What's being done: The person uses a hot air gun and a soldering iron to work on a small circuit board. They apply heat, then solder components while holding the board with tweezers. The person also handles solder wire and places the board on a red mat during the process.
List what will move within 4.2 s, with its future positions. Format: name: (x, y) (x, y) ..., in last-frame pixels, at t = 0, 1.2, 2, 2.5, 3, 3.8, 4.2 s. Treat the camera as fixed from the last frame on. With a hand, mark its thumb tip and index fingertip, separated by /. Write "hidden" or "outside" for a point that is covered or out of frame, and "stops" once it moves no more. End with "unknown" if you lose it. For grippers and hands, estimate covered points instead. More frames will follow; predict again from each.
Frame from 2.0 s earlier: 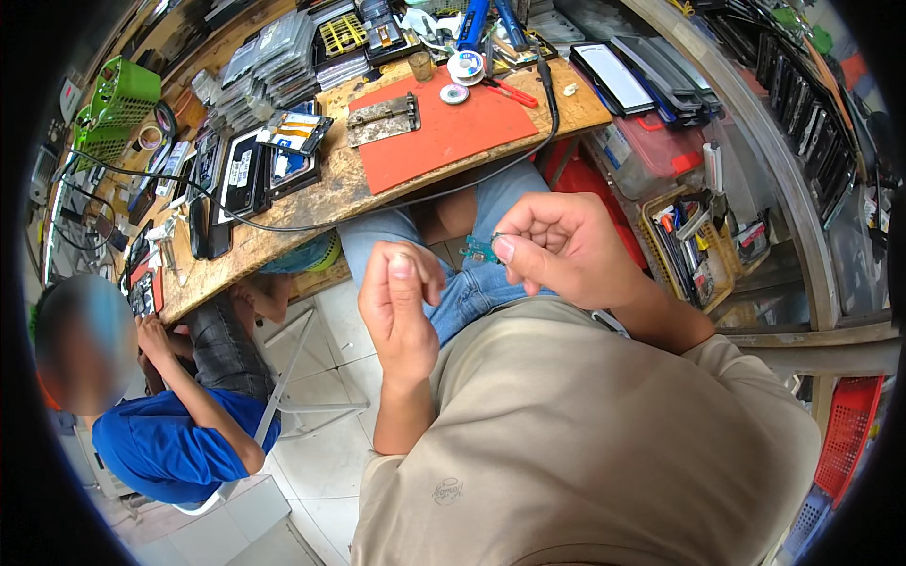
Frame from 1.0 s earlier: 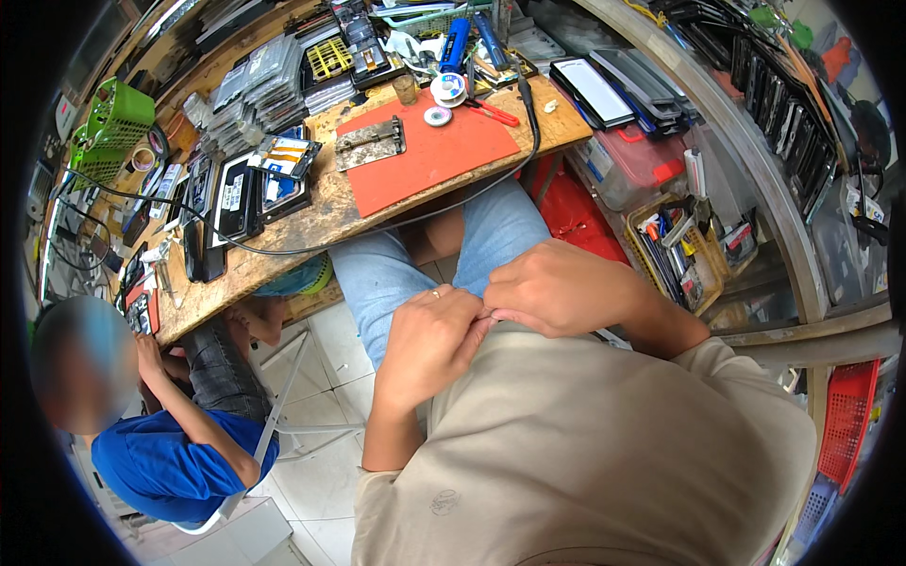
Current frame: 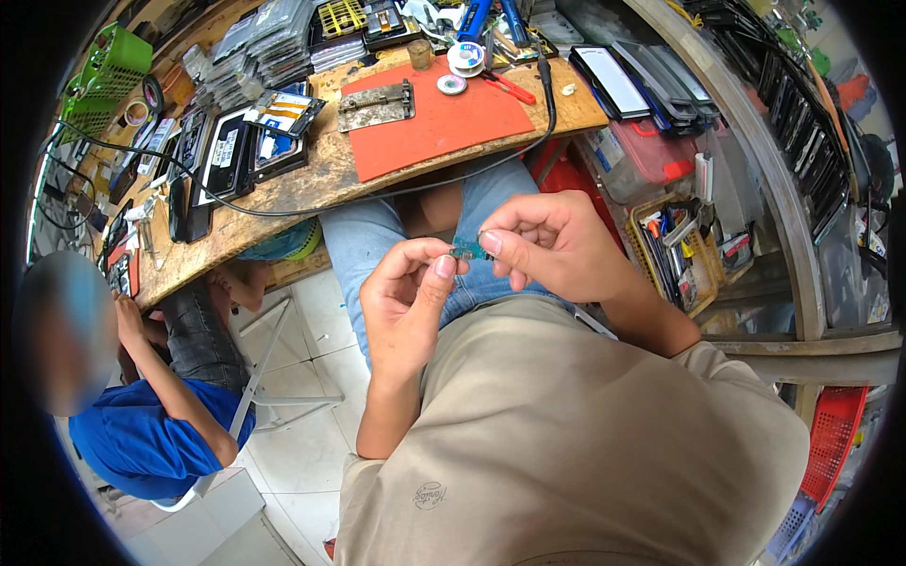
small teal circuit board: (469, 249) (363, 228) (365, 232) (369, 238) (370, 246) (358, 270) (359, 273)
blue handheld tool with metal rod: (474, 18) outside (472, 313) (476, 312) (472, 314) (488, 308) (493, 309)
left hand: (449, 264)/(445, 248) (346, 234)/(342, 218) (337, 241)/(346, 228) (343, 247)/(342, 232) (344, 254)/(344, 238) (340, 262)/(352, 243) (338, 265)/(348, 246)
right hand: (483, 240)/(480, 250) outside (491, 301)/(450, 262) (494, 303)/(452, 260) (490, 308)/(451, 264) (509, 309)/(465, 264) (511, 311)/(468, 268)

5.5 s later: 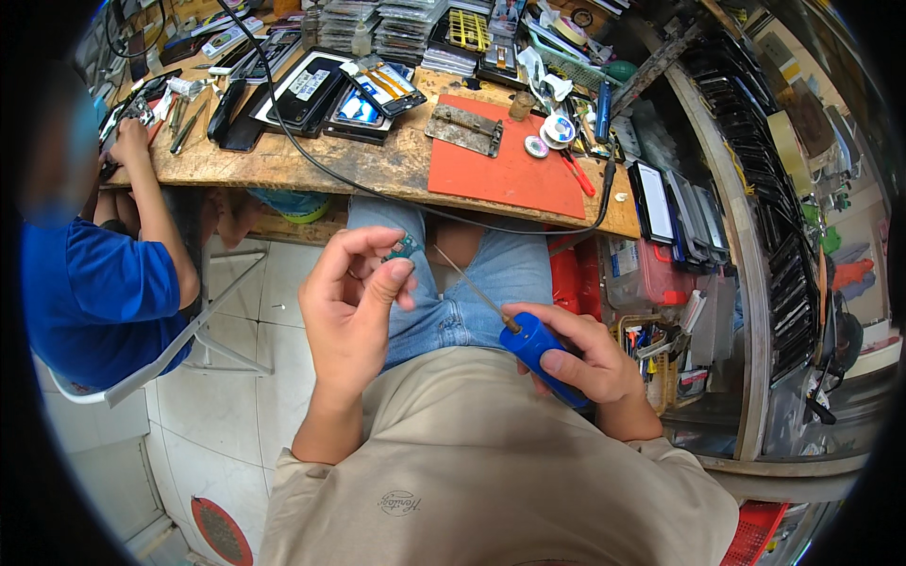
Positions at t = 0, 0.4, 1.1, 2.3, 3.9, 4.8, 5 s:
small teal circuit board: (402, 249) (415, 257) (399, 259) (447, 295) (452, 290) (446, 267) (437, 167)
blue handheld tool with metal rod: (539, 354) (532, 361) (536, 358) (542, 295) (528, 290) (520, 268) (579, 96)
left hand: (402, 260)/(400, 249) (413, 257)/(407, 265) (399, 260)/(393, 272) (409, 298)/(366, 247) (432, 295)/(424, 261) (429, 271)/(426, 242) (431, 184)/(420, 157)
right hand: (537, 362)/(506, 308) (528, 368)/(496, 316) (536, 363)/(506, 310) (472, 311)/(526, 252) (476, 301)/(504, 225) (476, 270)/(503, 216) (567, 79)/(581, 75)

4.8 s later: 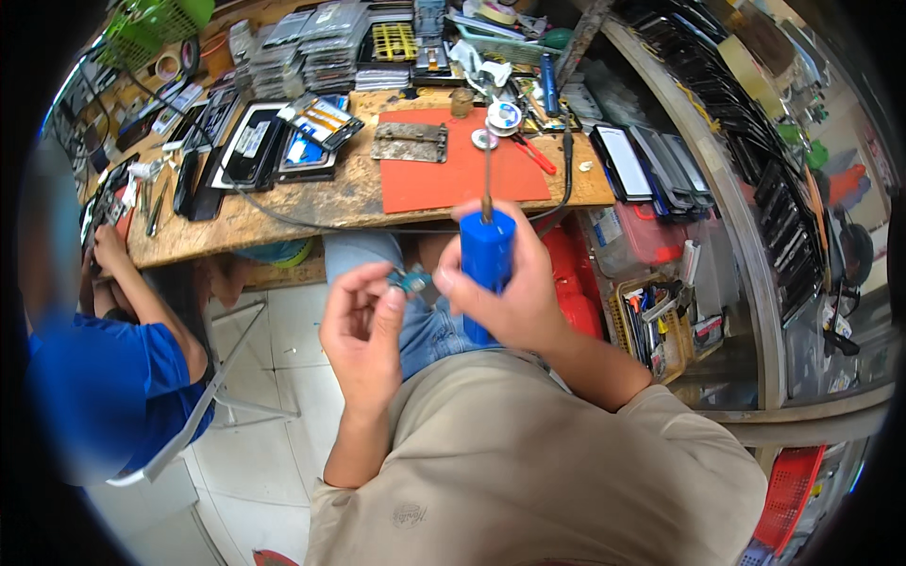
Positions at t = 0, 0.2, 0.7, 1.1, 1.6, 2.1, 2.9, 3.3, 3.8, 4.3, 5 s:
small teal circuit board: (409, 282) (387, 183) (411, 197) (398, 200) (392, 203) (383, 207) stops
blue handheld tool with metal rod: (486, 263) (518, 72) (521, 67) (525, 82) stops
black corded soldering iron: (568, 146) (568, 146) (568, 146) (568, 146) (613, 157) (476, 188) (486, 187) (484, 186) (466, 191) stops
left hand: (393, 289)/(386, 262) (385, 201)/(370, 178) (409, 211)/(400, 193) (393, 216)/(389, 201) (389, 217)/(384, 199) (380, 222)/(374, 203) (376, 217)/(368, 199) stops
right hand: (437, 278)/(454, 217) (499, 59)/(515, 51) (526, 64)/(542, 49) (582, 182)/(565, 159) (599, 176)/(607, 159) (479, 233)/(465, 204) (491, 227)/(472, 206) (486, 227)/(470, 207) (462, 226)/(457, 201) (455, 235)/(452, 203) (456, 237)/(448, 203)

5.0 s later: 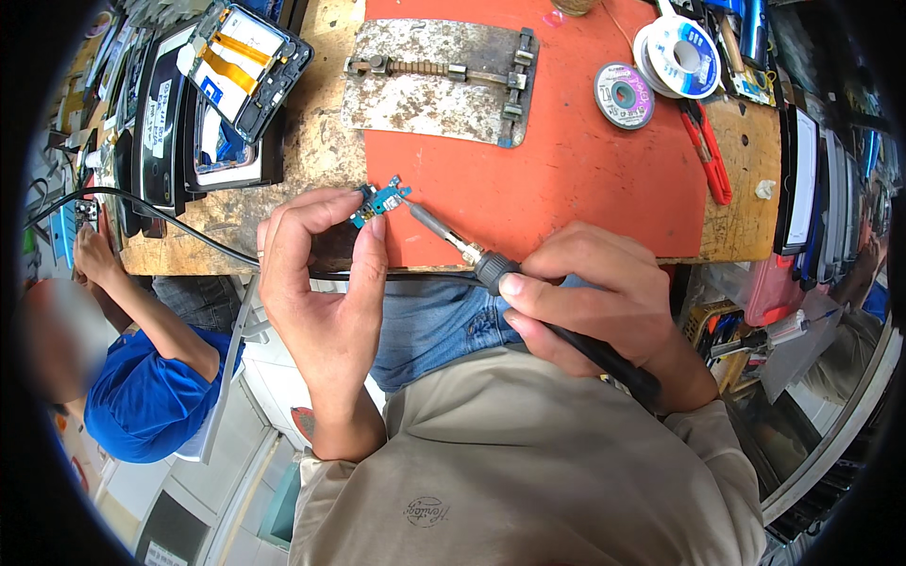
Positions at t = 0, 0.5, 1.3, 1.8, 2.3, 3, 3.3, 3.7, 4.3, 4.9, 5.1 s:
small teal circuit board: (379, 201) (379, 201) (379, 200) (377, 200) (378, 199) (379, 199) (386, 201) (394, 203) (353, 197) (402, 172) (407, 169)
black corded soldering iron: (529, 294) (532, 295) (536, 296) (534, 295) (538, 292) (534, 293) (546, 275) (550, 273) (765, 246) (771, 240) (773, 238)
left hand: (371, 226)/(353, 207) (370, 228)/(352, 208) (370, 227)/(354, 208) (371, 227)/(352, 210) (371, 227)/(352, 208) (369, 224)/(353, 208) (372, 224)/(355, 208) (378, 224)/(364, 218) (337, 212)/(326, 194) (383, 195)/(377, 181) (391, 190)/(384, 177)
right hand: (511, 307)/(503, 288) (513, 305)/(504, 285) (518, 310)/(512, 288) (519, 309)/(509, 289) (516, 304)/(511, 283) (517, 302)/(507, 279) (527, 298)/(537, 272) (535, 294)/(545, 267) (699, 243)/(755, 227) (716, 94)/(707, 60) (711, 75)/(697, 48)

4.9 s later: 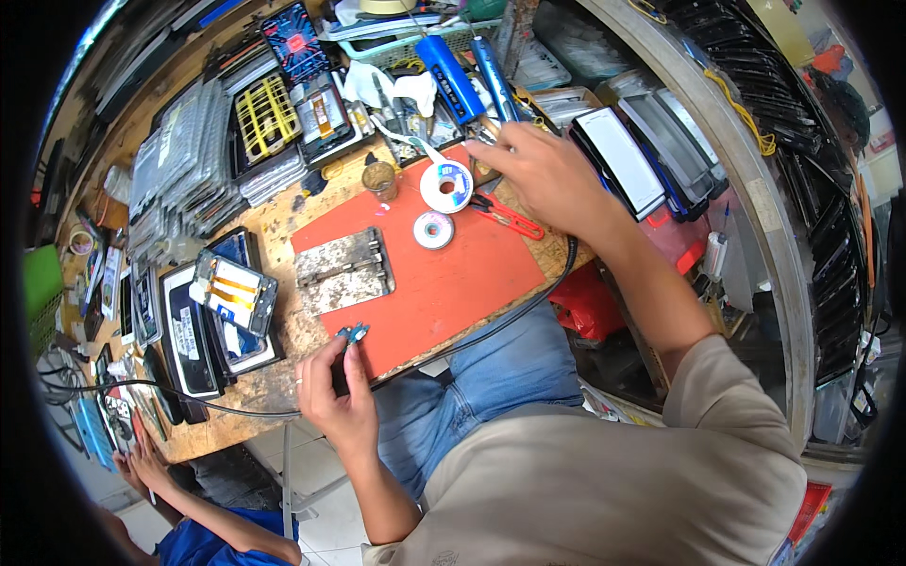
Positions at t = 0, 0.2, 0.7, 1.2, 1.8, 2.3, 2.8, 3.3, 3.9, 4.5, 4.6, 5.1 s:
small teal circuit board: (353, 334) (353, 331) (356, 331) (359, 330) (352, 347) (353, 366) (351, 366) (351, 368) (351, 362) (356, 331) stops
metal tweezers: hidden hidden (565, 181) (486, 140) (414, 158) (415, 168) (419, 174) (420, 175) (448, 155) (426, 288) (419, 283) (411, 290)
left hand: (348, 352)/(340, 344) (350, 347)/(343, 340) (355, 346)/(346, 339) (356, 348)/(345, 343) (360, 359)/(352, 364) (365, 381)/(352, 382) (359, 383)/(347, 381) (358, 385)/(347, 381) (352, 378)/(340, 372) (344, 350)/(338, 346) stops
right hand: (506, 172)/(487, 156) (495, 163)/(477, 154) (559, 178)/(552, 169) (456, 167)/(452, 152) (405, 173)/(398, 164) (405, 182)/(391, 172) (408, 185)/(392, 175) (409, 187)/(393, 176) (430, 174)/(416, 157) (414, 306)/(407, 290) (405, 301)/(402, 286) (394, 307)/(388, 292)

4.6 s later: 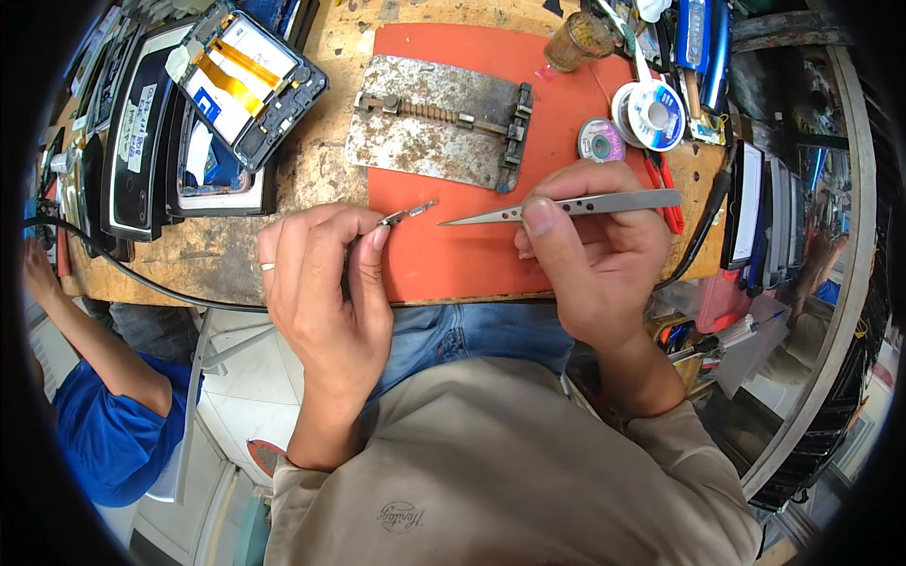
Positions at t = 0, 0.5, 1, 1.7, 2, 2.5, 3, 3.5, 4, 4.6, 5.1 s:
metal tweezers: (563, 208) (549, 211) (553, 211) (553, 212) (548, 200) (533, 271) (481, 265) (488, 270) (472, 273) (491, 261) (491, 271)
left hand: (372, 226)/(368, 222) (374, 220)/(369, 219) (374, 217)/(369, 216) (377, 217)/(369, 212) (378, 215)/(370, 211) (395, 222)/(375, 196) (394, 226)/(381, 197) (395, 225)/(377, 197) stops
right hand: (524, 217)/(535, 196) (502, 216)/(513, 193) (506, 214)/(519, 194) (510, 210)/(522, 194) (504, 203)/(516, 188) (498, 271)/(518, 259) (493, 302)/(482, 277) (497, 305)/(485, 280) (487, 308)/(472, 282) (497, 295)/(487, 272) (498, 296)/(485, 280)

